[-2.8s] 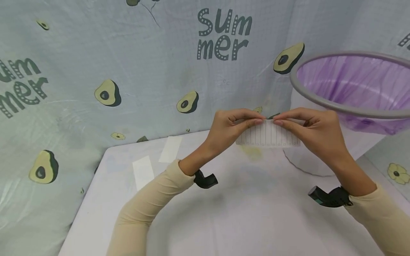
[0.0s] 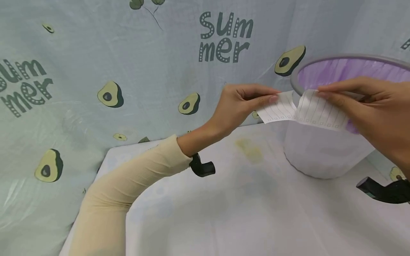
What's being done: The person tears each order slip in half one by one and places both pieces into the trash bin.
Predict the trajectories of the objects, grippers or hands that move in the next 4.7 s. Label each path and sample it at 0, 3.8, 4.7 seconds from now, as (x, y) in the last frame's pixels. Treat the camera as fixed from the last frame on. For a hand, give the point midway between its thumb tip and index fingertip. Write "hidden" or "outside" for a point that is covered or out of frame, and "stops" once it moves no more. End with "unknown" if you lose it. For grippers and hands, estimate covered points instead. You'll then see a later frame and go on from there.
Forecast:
white lined order slip: (302, 112) (332, 47) hidden
left hand: (274, 98) (345, 27) (345, 44)

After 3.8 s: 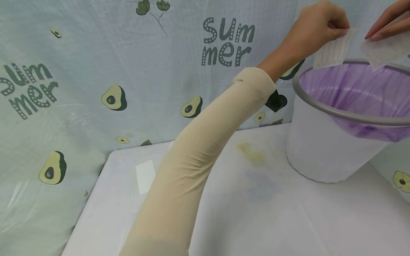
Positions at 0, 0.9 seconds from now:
left hand: (344, 32) (344, 48)

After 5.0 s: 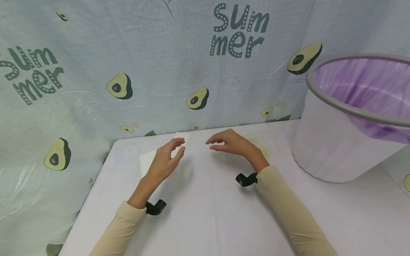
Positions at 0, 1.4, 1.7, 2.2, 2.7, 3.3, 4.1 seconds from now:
white lined order slip: (181, 137) (181, 137) (187, 147) (187, 146) (188, 147) (189, 154) (202, 159)
left hand: (182, 144) (181, 147) (182, 149) (184, 151) (185, 152) (183, 153) (192, 152)
right hand: (206, 147) (188, 146) (190, 146) (190, 149) (189, 152) (189, 153) (198, 151)

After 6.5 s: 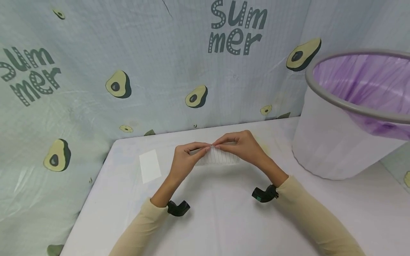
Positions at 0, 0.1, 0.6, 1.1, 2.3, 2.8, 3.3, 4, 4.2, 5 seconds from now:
white lined order slip: (217, 156) (217, 157) (216, 156) (217, 155) (224, 155) (226, 153) (229, 152) (230, 148) (230, 148) (237, 149)
left hand: (208, 147) (208, 148) (207, 147) (207, 147) (217, 147) (220, 145) (221, 143) (222, 140) (221, 139) (229, 141)
right hand: (212, 146) (213, 147) (211, 146) (212, 145) (223, 146) (224, 145) (226, 142) (226, 140) (227, 139) (234, 139)

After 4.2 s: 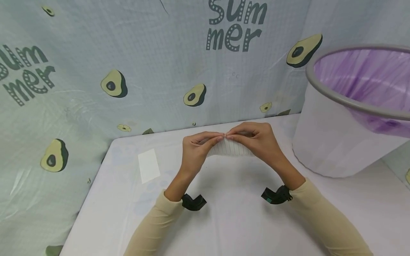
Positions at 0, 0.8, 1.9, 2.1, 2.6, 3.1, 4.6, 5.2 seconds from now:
white lined order slip: (229, 147) (236, 148) (243, 145) (244, 144) (246, 142) (252, 140) (246, 142) (261, 140)
half of a white lined slip: hidden hidden hidden hidden hidden hidden (309, 137) (325, 142)
left hand: (220, 138) (228, 140) (234, 134) (233, 133) (234, 131) (241, 131) (251, 130) (267, 131)
right hand: (226, 138) (233, 139) (243, 133) (244, 131) (247, 128) (256, 126) (296, 123) (310, 128)

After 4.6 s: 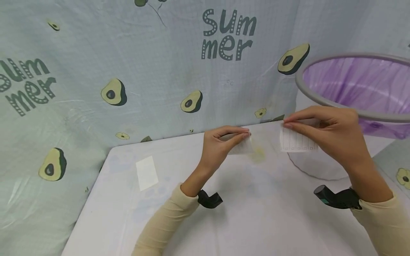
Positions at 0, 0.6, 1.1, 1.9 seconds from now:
white lined order slip: (240, 146) (254, 143) (255, 144) (261, 136)
half of a white lined slip: (297, 139) (311, 144) (315, 144) (309, 131)
left hand: (244, 134) (259, 135) (262, 135) (271, 130)
right hand: (286, 126) (298, 131) (296, 134) (290, 125)

